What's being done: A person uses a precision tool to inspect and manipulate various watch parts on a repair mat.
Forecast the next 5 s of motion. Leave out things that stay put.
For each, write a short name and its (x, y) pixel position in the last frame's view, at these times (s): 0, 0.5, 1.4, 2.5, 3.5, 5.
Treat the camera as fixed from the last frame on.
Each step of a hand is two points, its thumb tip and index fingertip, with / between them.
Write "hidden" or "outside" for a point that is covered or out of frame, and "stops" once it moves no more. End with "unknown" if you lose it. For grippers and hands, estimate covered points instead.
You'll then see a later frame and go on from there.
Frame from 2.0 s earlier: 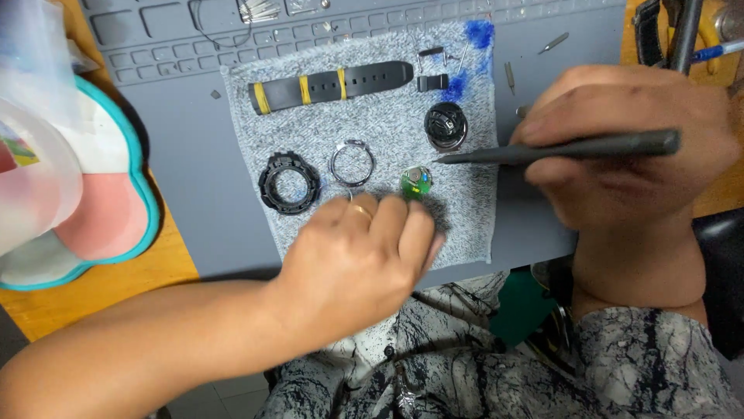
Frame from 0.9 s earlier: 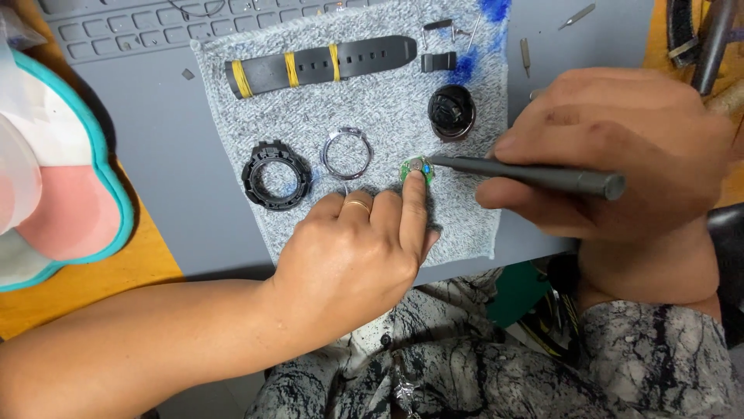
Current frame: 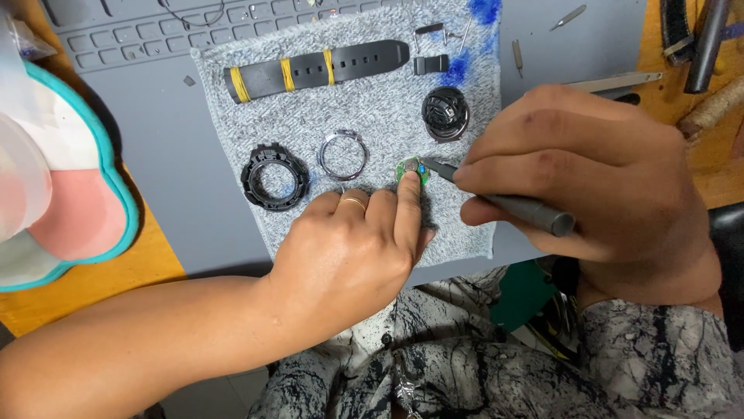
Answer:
dark gray precision screwdriver: (498, 194) (492, 187) (478, 181) (476, 200) (485, 186) (492, 175)
left hand: (424, 223)/(414, 174) (428, 232)/(407, 181) (399, 201)/(401, 184) (389, 218)/(406, 177) stops
right hand: (483, 227)/(471, 188) (467, 220)/(453, 182) (443, 212)/(460, 163) (447, 224)/(440, 180) (462, 194)/(445, 136) (464, 210)/(451, 141)

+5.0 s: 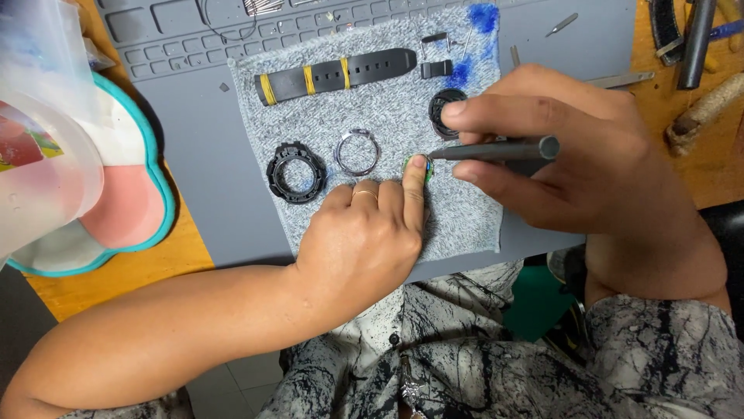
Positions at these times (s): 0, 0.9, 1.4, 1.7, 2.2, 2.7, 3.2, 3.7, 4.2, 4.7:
dark gray precision screwdriver: (494, 151) (499, 142) (508, 143) (512, 142) (551, 53) (508, 38) (501, 35) (498, 36) (531, 42) (513, 129)
left hand: (397, 203)/(421, 161) (395, 203)/(419, 159) (394, 207)/(420, 160) (397, 203)/(420, 159) (436, 205)/(420, 157) (420, 149)/(385, 103) (437, 161)/(401, 92) (438, 168)/(400, 92) (448, 176)/(403, 116) (450, 230)/(433, 175)
right hand: (471, 186)/(457, 121) (486, 182)/(473, 104) (484, 179)/(468, 103) (484, 177)/(475, 97) (525, 50)/(523, 42) (506, 28)/(512, 9) (504, 19)/outside (502, 14)/outside outside/(535, 44) (491, 161)/(493, 117)

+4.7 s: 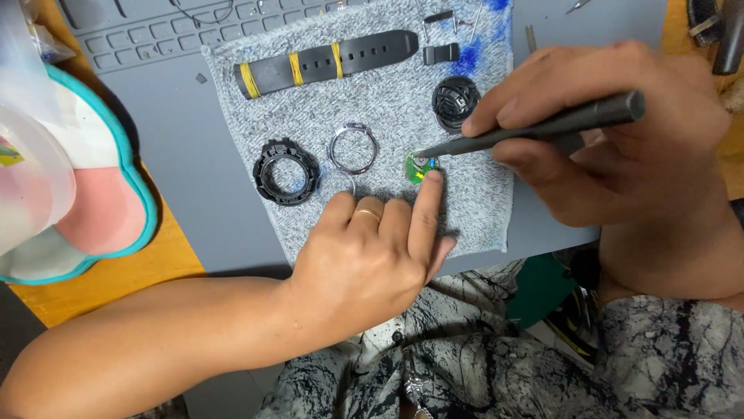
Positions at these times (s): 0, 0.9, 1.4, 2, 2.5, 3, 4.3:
dark gray precision screwdriver: (532, 130) (518, 128) (502, 178) (476, 181) (468, 197) (464, 189) (461, 216)
left hand: (455, 237)/(436, 175) (430, 214)/(429, 160) (415, 205)/(428, 163) (397, 215)/(421, 168) (419, 231)/(431, 177) (428, 234)/(420, 173) (429, 232)/(414, 170)
right hand: (504, 167)/(508, 115) (489, 161)/(497, 106) (483, 218)/(476, 169) (474, 209)/(453, 159) (453, 223)/(433, 177) (444, 210)/(422, 175) (434, 236)/(418, 198)

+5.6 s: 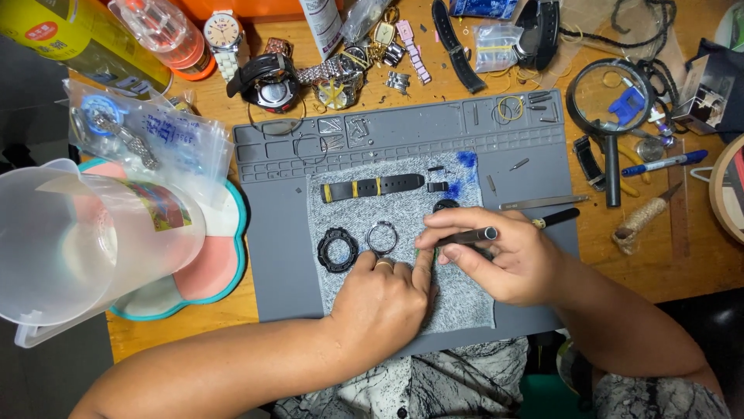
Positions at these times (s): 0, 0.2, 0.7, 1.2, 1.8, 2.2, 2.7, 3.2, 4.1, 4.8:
dark gray precision screwdriver: (464, 237) (461, 247) (456, 236) (450, 244) (449, 241) (450, 238) (457, 233) (487, 179) (483, 165) (479, 167)
left hand: (417, 282)/(427, 249) (412, 281)/(425, 248) (412, 281)/(426, 244) (411, 283)/(425, 251) (406, 288)/(426, 251) (406, 285)/(426, 251) (404, 285)/(427, 252) (433, 278)/(427, 247) (432, 241)/(417, 206) (436, 239)/(418, 206)
right hand: (446, 251)/(426, 217) (440, 265)/(451, 242) (445, 250)/(450, 231) (441, 259)/(427, 232) (439, 255)/(427, 227) (440, 254)/(432, 218) (443, 246)/(442, 197) (471, 185)/(481, 149) (470, 172)/(479, 143) (470, 171)/(477, 145)

